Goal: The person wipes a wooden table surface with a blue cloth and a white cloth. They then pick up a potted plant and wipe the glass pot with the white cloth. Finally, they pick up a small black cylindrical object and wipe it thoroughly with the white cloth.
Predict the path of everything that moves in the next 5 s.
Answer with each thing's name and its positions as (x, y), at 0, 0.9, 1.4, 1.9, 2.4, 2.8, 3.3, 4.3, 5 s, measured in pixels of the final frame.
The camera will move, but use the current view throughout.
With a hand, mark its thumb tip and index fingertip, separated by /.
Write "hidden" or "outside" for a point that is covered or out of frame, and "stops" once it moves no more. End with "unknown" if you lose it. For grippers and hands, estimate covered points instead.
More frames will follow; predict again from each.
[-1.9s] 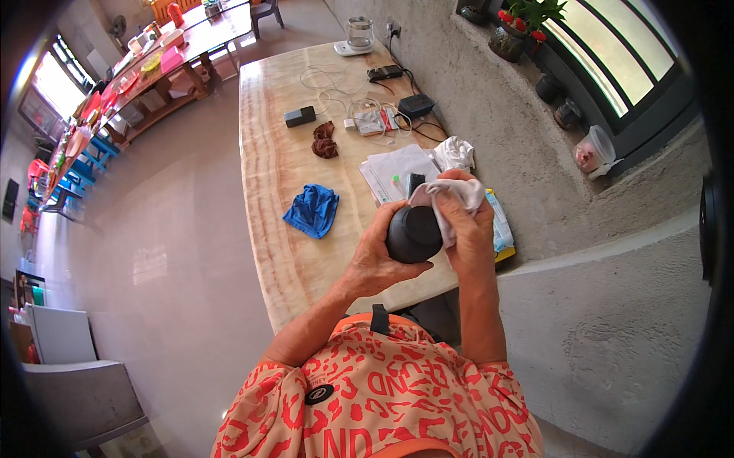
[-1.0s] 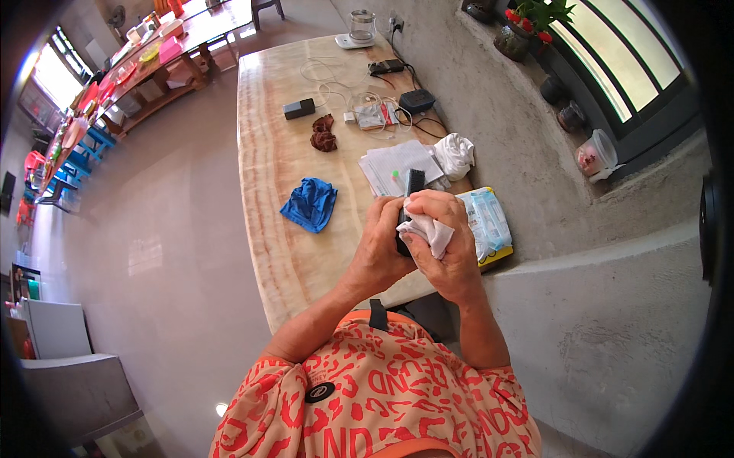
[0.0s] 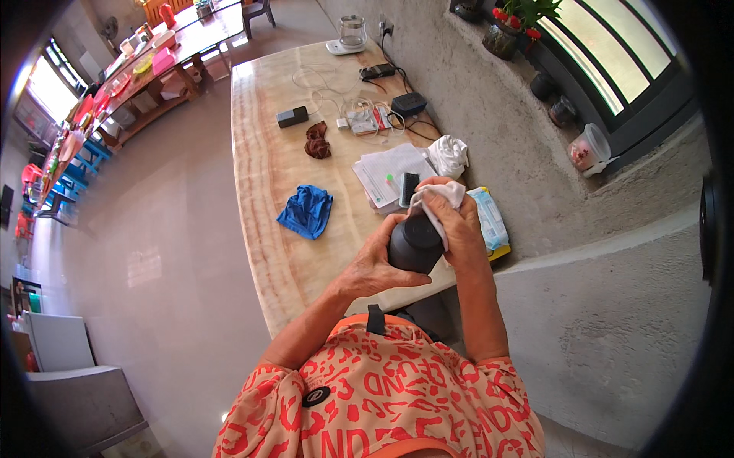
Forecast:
small black lidded jar: (415, 244) (397, 222) (400, 229) (397, 212) (397, 233) (390, 228) (406, 221) (395, 229) (396, 220)
white wiping cloth: (439, 199) (445, 216) (454, 229) (447, 237) (446, 216) (431, 257) (460, 213) (439, 255) (449, 235)
left hand: (425, 279)/(415, 219) (418, 255)/(396, 199) (417, 268)/(398, 205) (405, 247)/(396, 190) (413, 266)/(400, 207) (404, 266)/(392, 205) (406, 251)/(398, 196) (410, 269)/(397, 199) (406, 251)/(387, 189)
right hand: (430, 193)/(424, 186) (428, 209)/(431, 193) (437, 219)/(440, 203) (428, 228)/(441, 211) (426, 206)/(426, 194) (408, 254)/(423, 236) (444, 208)/(446, 196) (414, 247)/(433, 226) (430, 227)/(442, 208)

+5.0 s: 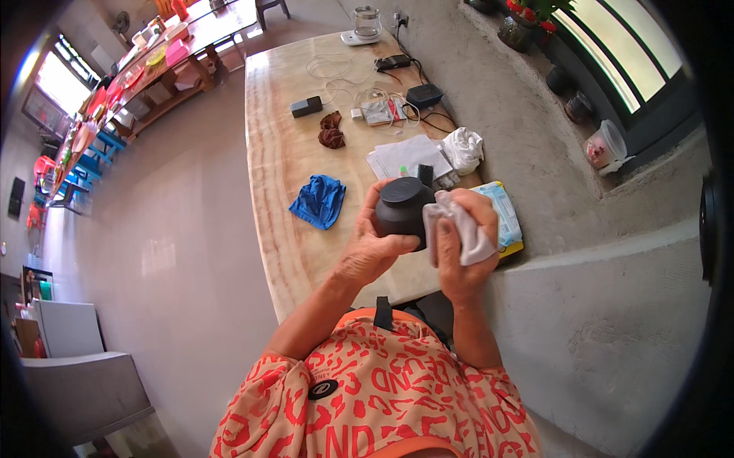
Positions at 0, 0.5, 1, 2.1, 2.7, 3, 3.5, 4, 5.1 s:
small black lidded jar: (405, 211) (384, 222) (382, 217) (496, 146) (531, 78) (536, 57) stops
small black lidded jar: (560, 80) (560, 80) (560, 80) (560, 80) (560, 80) (560, 80) (560, 80) (560, 80) (520, 147)
white wiping cloth: (459, 229) (434, 205) (419, 186) (514, 196) (555, 188) (553, 196) (547, 205) (545, 210) (557, 201)
left hand: (414, 243)/(398, 179) (401, 261)/(387, 187) (403, 260)/(388, 185) (511, 169)/(488, 135) (541, 93)/(523, 67) (546, 70)/(527, 46) (548, 74)/(529, 51) (558, 96)/(546, 71) (529, 174)/(513, 135)
right hand: (440, 220)/(453, 200) (418, 193)/(409, 195) (415, 174)/(396, 174) (509, 191)/(512, 183) (553, 179)/(553, 180) (552, 188)/(552, 190) (545, 196)/(545, 199) (543, 201)/(543, 203) (552, 192)/(556, 186)

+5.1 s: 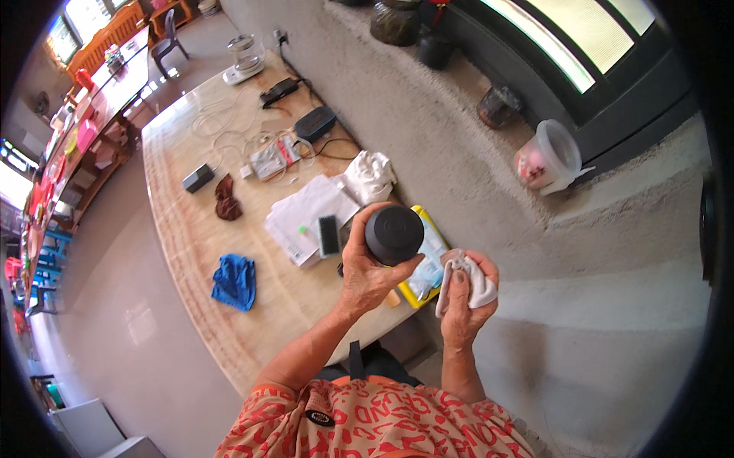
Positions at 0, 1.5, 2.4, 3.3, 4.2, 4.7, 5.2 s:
small black lidded jar: (393, 235) (278, 405) (275, 409) (290, 423) (268, 423) (275, 426) (280, 421)
white wiping cloth: (467, 282) (308, 396) (306, 416) (327, 402) (313, 411) (324, 428) (318, 403)
left hand: (419, 256)/(388, 205) (310, 410)/(286, 373) (309, 411)/(280, 375) (321, 426)/(295, 387) (309, 431)/(275, 381) (316, 434)/(282, 386) (316, 430)/(277, 378)
right hand: (457, 273)/(466, 257) (278, 393)/(292, 374) (289, 407)/(284, 397) (304, 396)/(311, 382) (296, 406)/(294, 391) (303, 419)/(305, 411) (297, 399)/(300, 383)

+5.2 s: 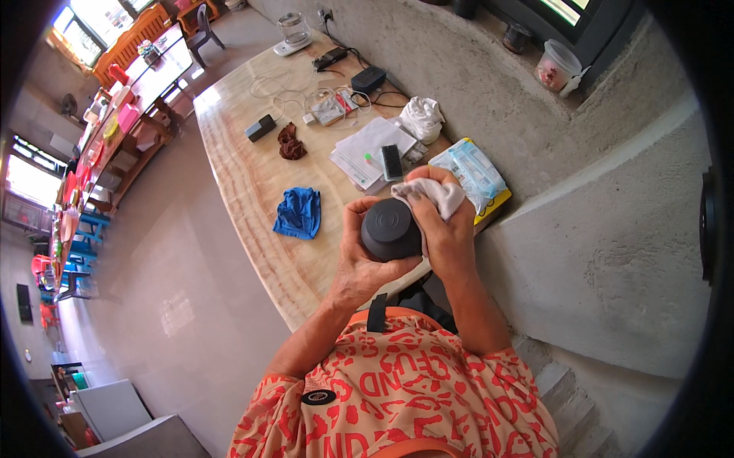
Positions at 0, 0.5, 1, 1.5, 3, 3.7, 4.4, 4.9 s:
small black lidded jar: (391, 230) (395, 231) (410, 253) (377, 238) (378, 227) (377, 225) (375, 224) (386, 232)
white wiping cloth: (431, 198) (483, 210) (449, 206) (423, 230) (405, 236) (422, 229) (408, 243) (426, 217)
left hand: (421, 259)/(382, 202) (416, 268)/(390, 199) (422, 290)/(409, 216) (373, 279)/(381, 200) (403, 268)/(373, 195) (398, 260)/(376, 189) (397, 260)/(372, 193) (400, 267)/(374, 198)
right hand: (411, 194)/(414, 176) (480, 200)/(484, 182) (475, 190)/(465, 167) (431, 266)/(451, 185) (401, 249)/(407, 226) (410, 228)/(412, 213) (398, 249)/(398, 235) (410, 203)/(405, 194)

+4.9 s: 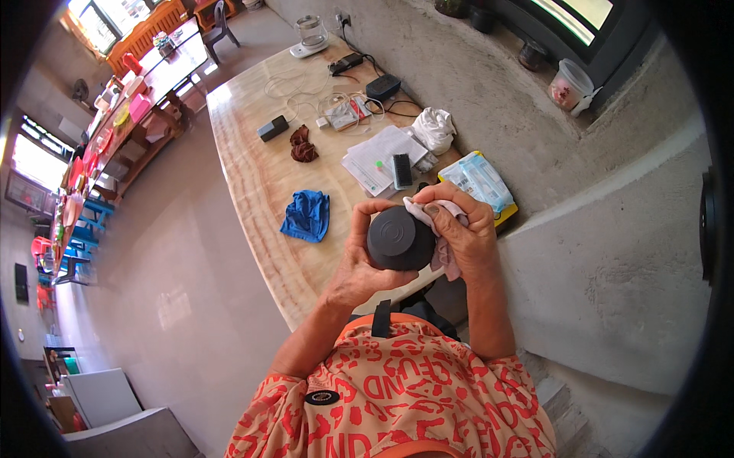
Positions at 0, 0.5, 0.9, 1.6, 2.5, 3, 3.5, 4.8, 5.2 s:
small black lidded jar: (400, 239) (405, 245) (394, 223) (400, 245) (415, 265) (401, 247) (400, 249) (381, 224) (392, 229)
white wiping cloth: (440, 227) (442, 233) (426, 233) (433, 238) (426, 246) (436, 252) (430, 232) (410, 231) (417, 217)
left hand: (412, 274)/(391, 206) (415, 280)/(400, 209) (410, 263)/(393, 192) (403, 262)/(404, 214) (419, 288)/(424, 233) (397, 273)/(410, 212) (397, 273)/(401, 210) (370, 219)/(392, 207) (379, 222)/(401, 208)
right hand: (425, 213)/(422, 203) (430, 222)/(426, 213) (421, 235)/(422, 222) (427, 238)/(421, 224) (425, 250)/(415, 240) (432, 253)/(432, 236) (429, 232)/(424, 217) (411, 240)/(411, 218) (420, 219)/(412, 199)

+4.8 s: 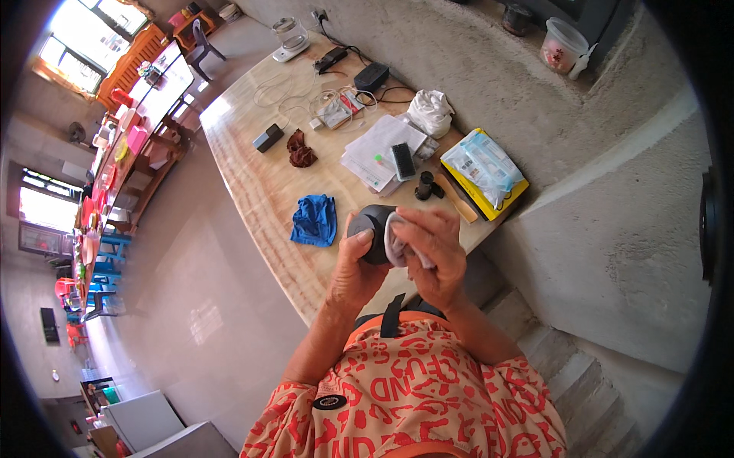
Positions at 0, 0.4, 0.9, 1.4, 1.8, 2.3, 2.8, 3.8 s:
white wiping cloth: (401, 240) (406, 226) (403, 239) (388, 235) (379, 238) (398, 219) (386, 231) (377, 227)
left hand: (358, 232)/(384, 213) (367, 235)/(393, 213) (378, 240)/(388, 212) (357, 226)/(378, 212) (342, 222)/(373, 210) (344, 224)/(368, 205) (349, 225)/(372, 208) (354, 229)/(375, 216)
right hand: (405, 248)/(400, 228) (411, 226)/(398, 208) (404, 236)/(397, 224) (391, 241)/(383, 224) (389, 242)/(384, 217) (403, 208)/(392, 192) (397, 233)/(394, 205) (388, 227)/(374, 212)

